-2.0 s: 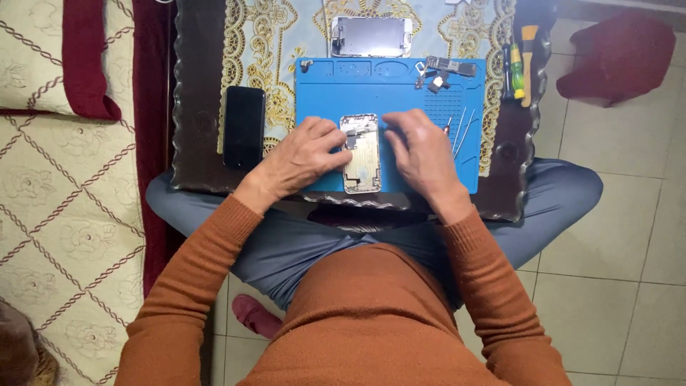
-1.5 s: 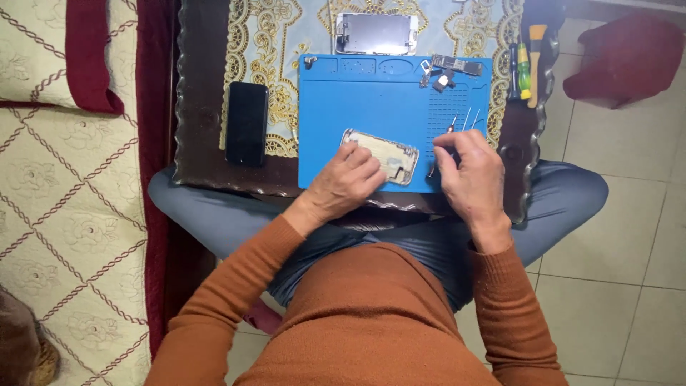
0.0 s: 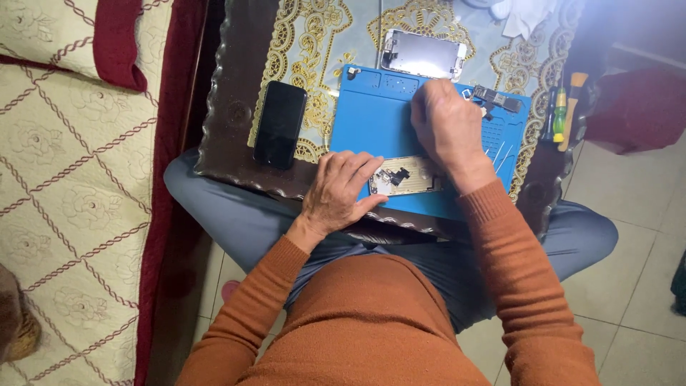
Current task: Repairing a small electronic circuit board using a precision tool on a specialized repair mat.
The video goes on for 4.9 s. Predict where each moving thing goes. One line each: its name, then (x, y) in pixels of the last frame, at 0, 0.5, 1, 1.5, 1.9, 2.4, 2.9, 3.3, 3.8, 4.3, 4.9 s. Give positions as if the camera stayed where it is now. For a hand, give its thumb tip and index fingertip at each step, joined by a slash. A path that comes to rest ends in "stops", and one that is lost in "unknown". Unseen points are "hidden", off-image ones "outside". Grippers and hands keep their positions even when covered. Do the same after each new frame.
black flex cable assembly: (393, 177) (393, 177) (388, 176) (380, 179) (381, 178) (380, 178) (379, 178) (380, 177) hidden hidden (377, 175)
left hand: (388, 196)/(382, 157) (386, 192)/(374, 149) (389, 194)/(375, 152) (388, 194)/(376, 154) (372, 177)/(366, 174) (368, 180)/(366, 174) (368, 179)/(366, 174) (372, 173)/(364, 173) (369, 174)/(364, 174) (367, 161)/(363, 163) (380, 188)/(369, 161)
right hand: (419, 104)/(423, 105) (421, 173)/(415, 161) (401, 180)/(406, 186) (388, 187)/(392, 194) (391, 183)/(393, 178) (383, 190)/(382, 178) (387, 188)/(388, 192) (390, 187)/(388, 193) (386, 176)/(383, 170) (387, 174)/(380, 170) (386, 172)/(379, 165)

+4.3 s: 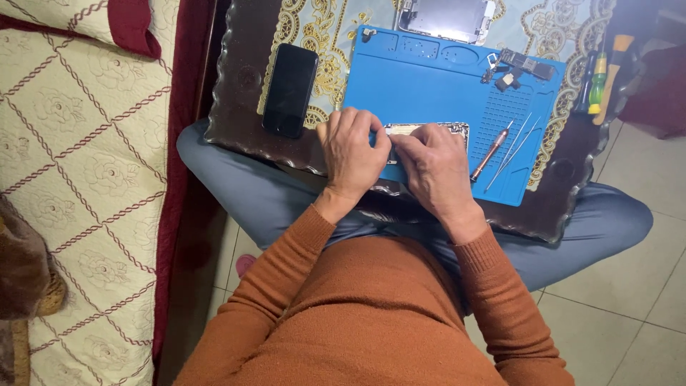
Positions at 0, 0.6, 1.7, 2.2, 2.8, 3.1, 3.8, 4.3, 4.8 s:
copper precision screwdriver: (492, 152) (492, 152) (492, 152) (492, 152) (492, 152) (492, 152) (492, 152) (495, 160) (522, 166)
left hand: (379, 132)/(374, 133) (392, 160)/(381, 131) (389, 151)/(381, 121) (385, 154)/(384, 146) (384, 139)/(382, 137) (394, 129)/(379, 137) (449, 170)/(452, 142) (425, 168)/(433, 139) (400, 161)/(398, 111)
right hand: (399, 145)/(392, 140) (398, 143)/(391, 136) (398, 147)/(390, 139) (498, 181)/(503, 171) (489, 186)/(503, 174) (487, 185)/(497, 172) (457, 186)/(468, 165) (467, 184)/(472, 182) (543, 169)/(530, 170)

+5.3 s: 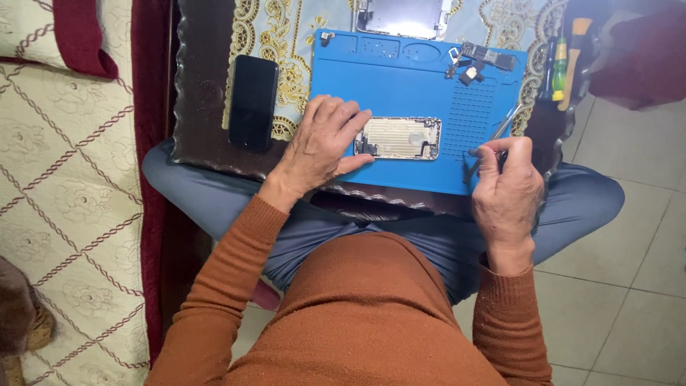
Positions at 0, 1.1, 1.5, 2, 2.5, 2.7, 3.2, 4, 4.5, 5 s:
copper precision screwdriver: (488, 153) (485, 155) (487, 157) (497, 158) (476, 131) (476, 136) (478, 111) (442, 71) (449, 67) (450, 69)
left hand: (375, 156)/(370, 112) (360, 130)/(349, 140) (361, 122)/(352, 131) (357, 133)/(347, 136) (368, 150)/(352, 131) (369, 148)/(356, 123) (368, 150)/(357, 129) (364, 145)/(354, 132) stops
right hand: (486, 144)/(490, 151) (484, 148)/(487, 156) (488, 151)/(489, 157) (499, 150)/(506, 152) (476, 131)/(477, 124) (476, 137)/(475, 130) (482, 112)/(481, 104) (442, 76)/(442, 66) (450, 72)/(449, 62) (452, 74)/(451, 64)

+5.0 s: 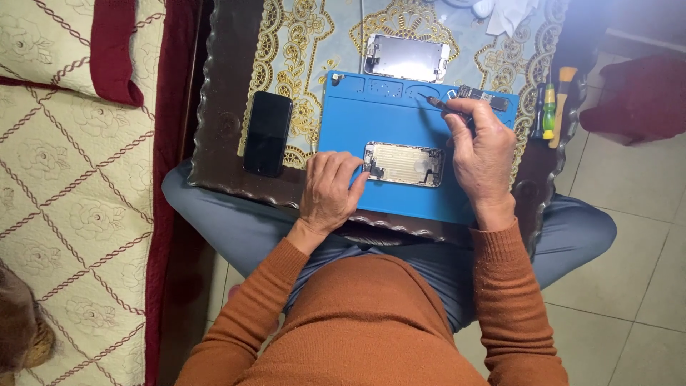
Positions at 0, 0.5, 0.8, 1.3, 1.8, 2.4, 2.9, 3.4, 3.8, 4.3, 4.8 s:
copper precision screwdriver: (449, 108) (450, 106) (450, 113) (420, 145) (414, 151) (411, 158) (408, 163) (406, 166) stops
left hand: (368, 173)/(360, 162) (367, 173)/(360, 162) (357, 162)/(355, 156) (362, 131)/(368, 131) (363, 136)/(374, 141) (364, 138)/(370, 145) (363, 141)/(370, 147) (360, 144)/(370, 146) (363, 146)/(373, 148) (363, 149)/(371, 154) (359, 149)/(369, 157)
right hand: (451, 113)/(450, 105) (453, 110)/(451, 101) (453, 118)/(452, 108) (441, 143)/(432, 140) (435, 150)/(426, 148) (422, 161)/(419, 156) (419, 168)/(415, 161) (415, 173)/(412, 165) stops

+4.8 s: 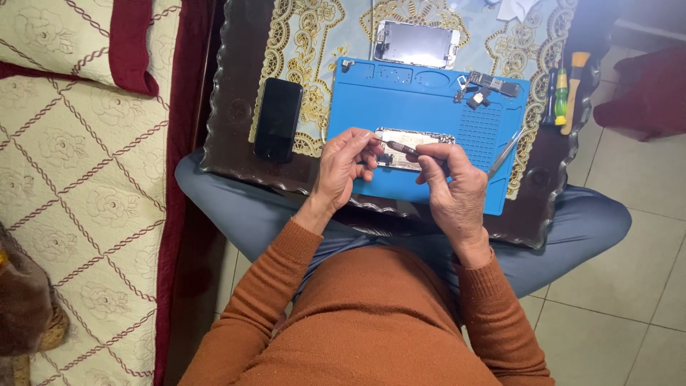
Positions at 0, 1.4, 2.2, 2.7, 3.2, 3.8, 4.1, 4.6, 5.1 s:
copper precision screwdriver: (414, 152) (417, 191) (419, 191) (424, 183) (426, 167) (415, 153) (435, 154) (460, 152) (427, 153)
left hand: (367, 133)/(376, 142) (377, 172)/(383, 179) (376, 170)/(387, 179) (363, 159)/(373, 164) (369, 152)/(368, 143) (372, 164)/(372, 153) stops
right hand: (423, 157)/(420, 150) (433, 194)/(427, 187) (434, 196)/(429, 189) (441, 188)/(436, 181) (440, 172)/(436, 167) (418, 157)/(416, 154) (439, 158)/(436, 155) (468, 156)/(463, 150) (431, 158)/(428, 153)

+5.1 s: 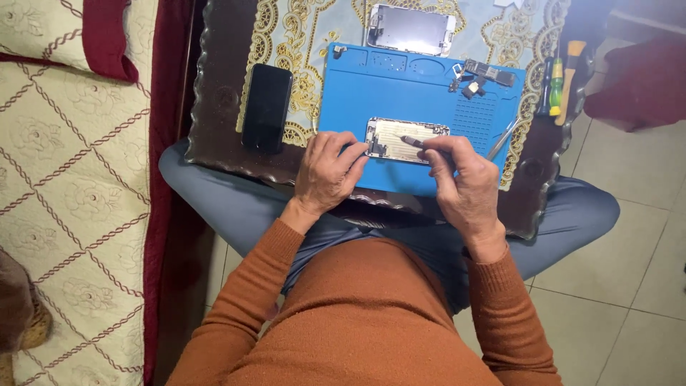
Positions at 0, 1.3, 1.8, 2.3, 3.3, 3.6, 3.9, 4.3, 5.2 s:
copper precision screwdriver: (423, 147) (443, 101) (449, 105) stops
metal tweezers: (497, 146) (497, 146) (506, 151) (506, 158) (557, 99) (527, 73) (517, 51) (514, 55) (475, 102)
small metal bracket: (454, 85) (454, 85) (454, 85) (454, 85) (454, 85) (454, 85) (454, 85) (454, 85) (419, 83)
left hand: (366, 156)/(367, 145) (365, 154)/(367, 145) (365, 154)/(367, 145) (365, 155)/(366, 145) (366, 147)/(371, 128) (362, 145)/(364, 130) (361, 145)/(364, 132) (361, 146)/(363, 132) (374, 119)/(376, 110)
right hand: (428, 152)/(424, 147) (447, 119)/(454, 118) (487, 145)/(506, 151) (494, 147)/(506, 106) (497, 104)/(498, 96) (481, 89)/(488, 83) (484, 74)/(488, 74) (486, 73)/(486, 73) (439, 113)/(441, 107)

